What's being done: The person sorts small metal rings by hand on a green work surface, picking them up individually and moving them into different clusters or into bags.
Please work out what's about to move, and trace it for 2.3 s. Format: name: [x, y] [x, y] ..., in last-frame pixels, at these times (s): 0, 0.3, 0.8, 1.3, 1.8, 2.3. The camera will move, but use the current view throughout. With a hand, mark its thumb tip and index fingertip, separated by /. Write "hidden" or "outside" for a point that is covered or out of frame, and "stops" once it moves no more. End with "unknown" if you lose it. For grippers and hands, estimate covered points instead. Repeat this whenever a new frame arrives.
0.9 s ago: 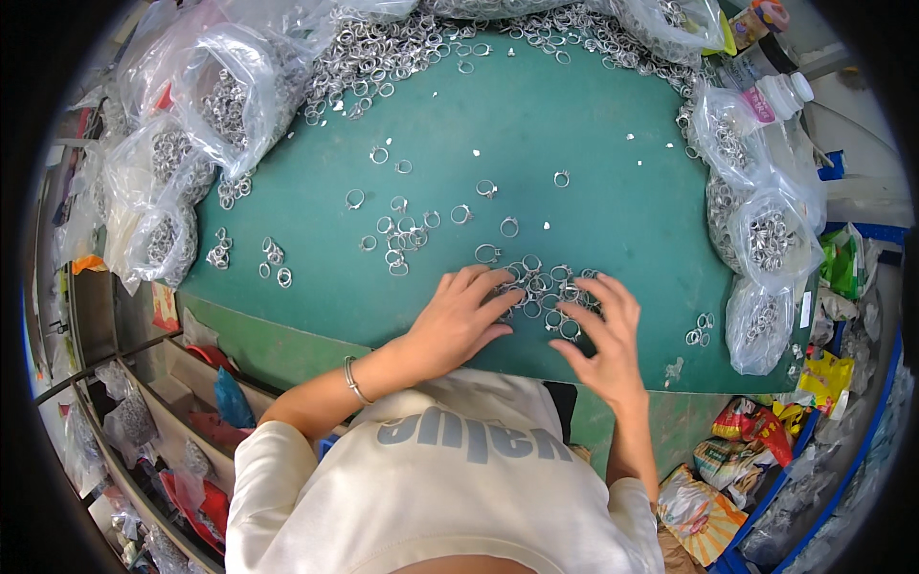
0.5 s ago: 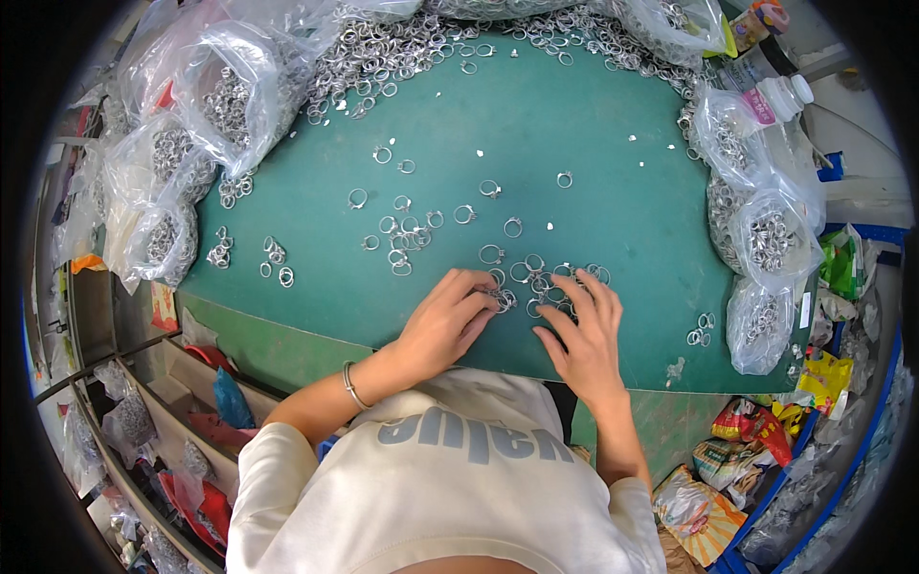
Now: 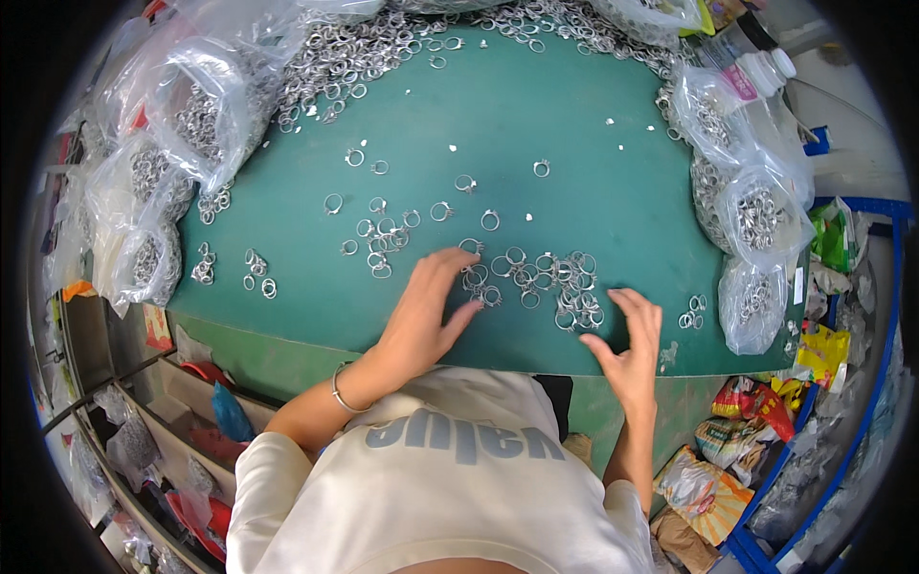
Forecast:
small bunch of silver rings: [589, 314] [613, 294] [622, 288] [612, 288] stops
left hand: [474, 300]/[476, 269] [480, 303]/[493, 280] [486, 302]/[505, 264] [479, 322]/[500, 295] [396, 278]/[386, 240] [381, 270]/[378, 238]
right hand: [595, 324]/[610, 304] [613, 307]/[621, 295] [616, 308]/[632, 288] [584, 312]/[605, 283] [530, 278]/[533, 250] [477, 260]/[473, 228]

